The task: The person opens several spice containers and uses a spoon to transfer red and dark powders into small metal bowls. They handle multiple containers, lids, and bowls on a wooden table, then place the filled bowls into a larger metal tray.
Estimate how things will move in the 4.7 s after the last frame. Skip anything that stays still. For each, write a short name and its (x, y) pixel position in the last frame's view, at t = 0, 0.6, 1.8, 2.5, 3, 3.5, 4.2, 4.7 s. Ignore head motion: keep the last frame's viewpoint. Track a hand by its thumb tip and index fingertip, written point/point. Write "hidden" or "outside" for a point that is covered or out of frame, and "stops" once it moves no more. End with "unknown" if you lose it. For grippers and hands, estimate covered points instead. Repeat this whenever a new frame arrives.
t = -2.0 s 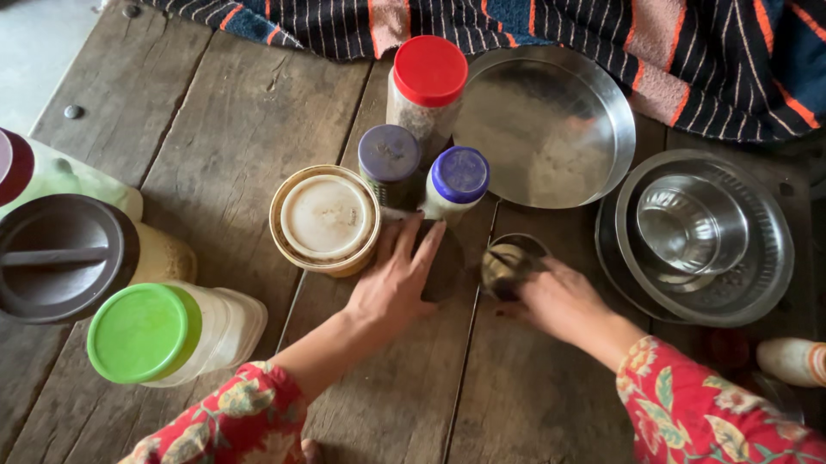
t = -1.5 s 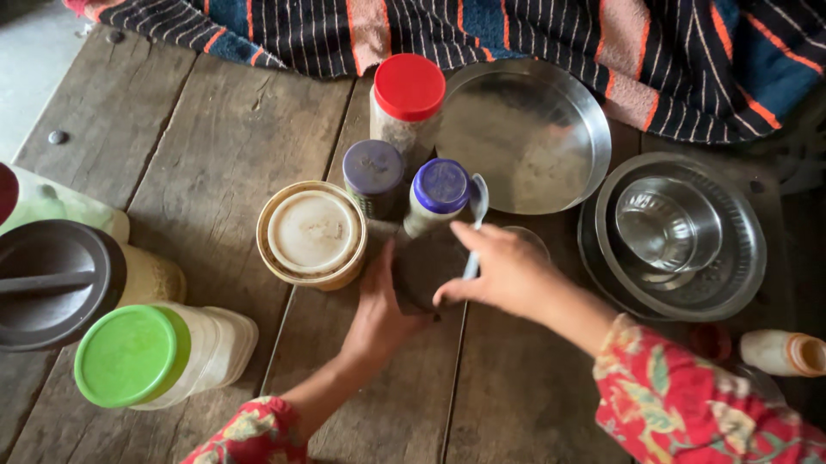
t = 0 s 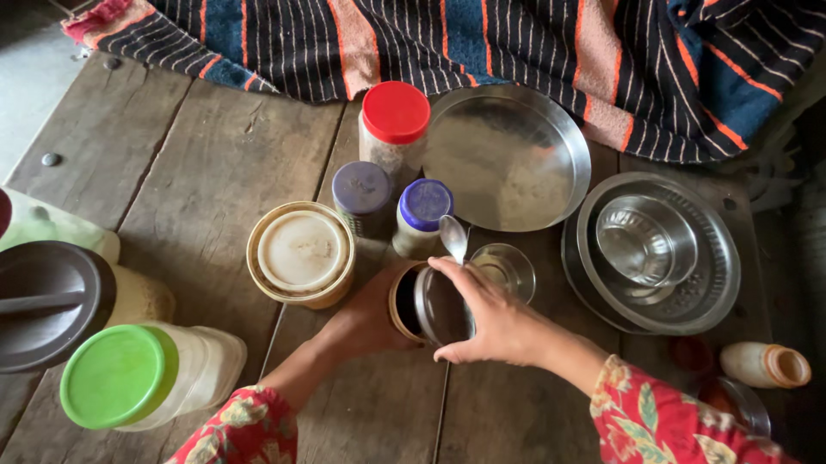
orange jar of dark powder: (407, 305) (415, 298) (431, 302) (475, 288) (485, 281) (473, 279) (465, 277) (453, 286)
dark round jar lid: (443, 307) (534, 218) (516, 199) stops
metal spoon: (457, 247) hidden (518, 252) (500, 274) (501, 282) (535, 265) (547, 254) (515, 287)
left hand: (429, 346)/(428, 266) (415, 339)/(403, 255) (434, 344)/(432, 267) (479, 336)/(457, 247) (484, 327)/(471, 237) (474, 326)/(460, 234) (466, 322)/(447, 231) (455, 328)/(439, 242)
right hand: (440, 358)/(434, 257) (545, 222)/(533, 199) (534, 249)/(538, 235) (506, 277)/(502, 264) (505, 283)/(500, 284) (560, 267)/(552, 269) (565, 264)/(563, 251) (537, 303)/(523, 286)

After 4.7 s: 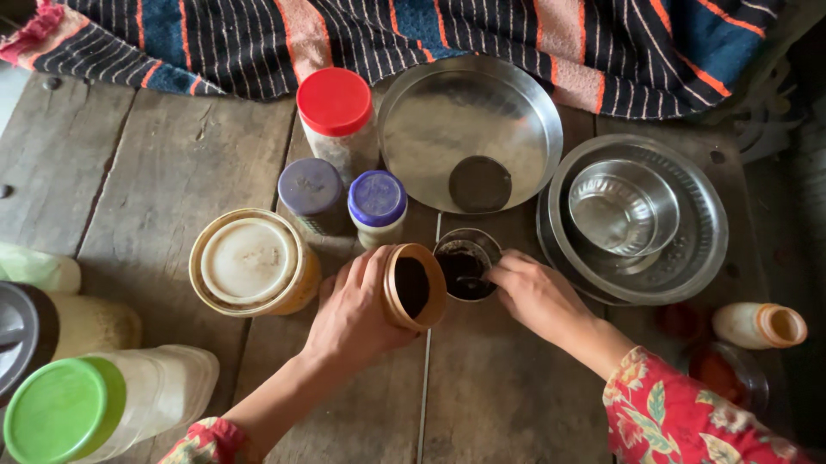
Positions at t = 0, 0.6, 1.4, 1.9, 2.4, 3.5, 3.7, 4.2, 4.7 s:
orange jar of dark powder: (409, 287) (386, 305) (403, 298) (397, 293) (384, 288) (383, 288) (393, 289) (393, 286) (377, 281)
metal spoon: (481, 280) (455, 318) (447, 302) (443, 293) (470, 284) (430, 271) (431, 269) (431, 292) (464, 279)
small steel bowl: (467, 264) (435, 298) stops
left hand: (416, 331)/(389, 243) (385, 349)/(375, 259) (396, 346)/(395, 250) (394, 340)/(386, 244) (376, 340)/(372, 240) (378, 330)/(372, 237) (389, 332)/(381, 237) (387, 329)/(380, 235) (369, 327)/(364, 229)
right hand: (505, 294)/(489, 278) (483, 329)/(469, 314) (447, 295)/(436, 282) (456, 294)/(446, 292) (498, 287)/(486, 284) (459, 278)/(449, 264) (437, 276)/(429, 258) (447, 295)/(435, 290) (485, 288)/(474, 280)

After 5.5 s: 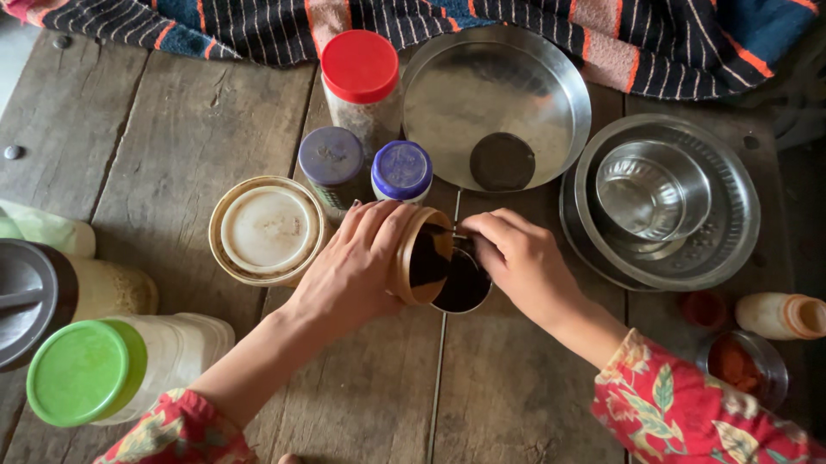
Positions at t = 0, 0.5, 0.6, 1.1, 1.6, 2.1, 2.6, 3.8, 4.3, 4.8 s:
metal spoon: (458, 235) (463, 264) (468, 262) (490, 259) (494, 250) (463, 255) (468, 265) (472, 228) (460, 264) (498, 259)
left hand: (399, 303)/(409, 202) (410, 297)/(420, 202) (408, 298)/(420, 201) (399, 300)/(402, 199) (392, 299)/(398, 200) (412, 296)/(412, 200) (398, 304)/(409, 200) (416, 303)/(427, 203) (410, 303)/(418, 203) (411, 292)/(410, 199)
right hand: (478, 241)/(466, 224) (478, 268)/(467, 264) (487, 267)/(473, 261) (512, 269)/(498, 259) (520, 264)/(510, 249) (465, 262)/(455, 245) (487, 267)/(475, 263) (481, 238)/(470, 222) (478, 267)/(465, 263) (524, 266)/(510, 258)

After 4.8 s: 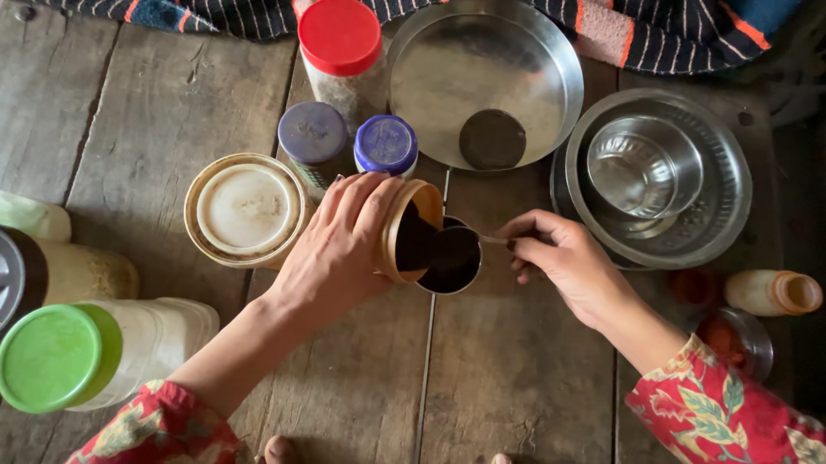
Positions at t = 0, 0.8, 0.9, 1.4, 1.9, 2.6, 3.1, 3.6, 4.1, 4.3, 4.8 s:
orange jar of dark powder: (407, 232) (406, 232) (411, 234) (413, 238) (401, 249) (368, 268) (376, 257) (409, 249) (395, 245) (384, 243) (375, 238)
metal spoon: (488, 240) (489, 206) (476, 207) (451, 250) (476, 246) (482, 230) (480, 227) (438, 249) (445, 249) (458, 242) (494, 231)
left hand: (399, 273)/(396, 176) (421, 281)/(382, 178) (425, 283)/(394, 183) (425, 280)/(397, 181) (402, 298)/(381, 197) (370, 311)/(352, 221) (377, 305)/(361, 213) (407, 294)/(394, 202) (396, 294)/(375, 197) (387, 289)/(366, 194) (380, 287)/(353, 191)
right hand: (515, 246)/(500, 238) (520, 218)/(507, 205) (505, 215)/(493, 204) (463, 253)/(451, 248) (499, 249)/(485, 246) (507, 240)/(495, 224) (508, 229)/(501, 222) (443, 252)/(437, 234) (469, 248)/(460, 247) (489, 242)/(481, 239) (519, 235)/(515, 229)

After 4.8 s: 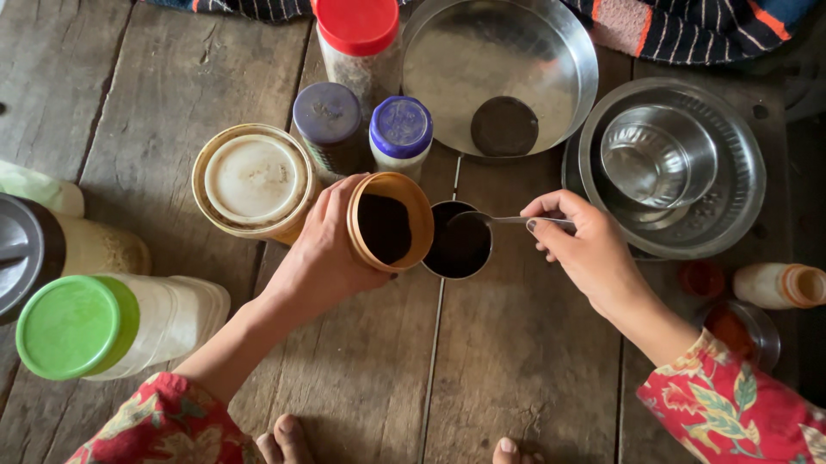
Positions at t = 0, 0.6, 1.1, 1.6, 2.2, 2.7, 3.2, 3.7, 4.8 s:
orange jar of dark powder: (387, 223) (405, 229) (421, 223) (418, 208) (428, 218) (399, 231) (397, 235) (413, 238) (414, 223)
metal spoon: (506, 219) (478, 199) (449, 227) (445, 223) (468, 233) (505, 214) (514, 223) (495, 226) (471, 236)
left hand: (391, 273)/(366, 175) (406, 275)/(389, 178) (419, 267)/(405, 171) (414, 260)/(409, 153) (425, 271)/(419, 162) (397, 282)/(396, 179) (393, 280)/(390, 186) (405, 285)/(408, 191) (410, 271)/(408, 173)
right hand: (531, 224)/(527, 218) (508, 203)/(505, 191) (461, 232)/(454, 226) (466, 222)/(458, 221) (501, 228)/(485, 226) (547, 214)/(530, 212) (537, 234)/(529, 222) (524, 241)/(516, 228) (507, 235)/(494, 232)

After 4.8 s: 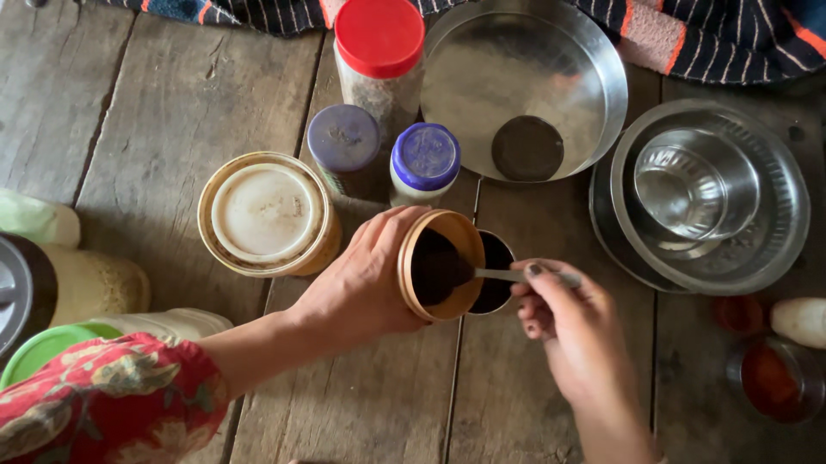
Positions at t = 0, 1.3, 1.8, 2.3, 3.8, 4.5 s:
orange jar of dark powder: (438, 266) (431, 268) (440, 279) (433, 279) (442, 275) (437, 283)
metal spoon: (497, 275) (501, 254) (466, 280) (511, 264) (505, 288) (484, 306)
small steel bowl: (481, 273) (481, 273) (481, 273) (481, 273) (481, 273) (457, 300)
left hand: (434, 318)/(432, 212) (430, 318)/(422, 214) (428, 332)/(436, 222) (424, 331)/(428, 221) (417, 307)/(466, 220) (399, 310)/(463, 234)
right hand: (537, 275)/(522, 270) (531, 269)/(525, 247) (478, 276)/(472, 269) (553, 268)/(535, 260) (520, 296)/(514, 267) (493, 303)/(490, 287)

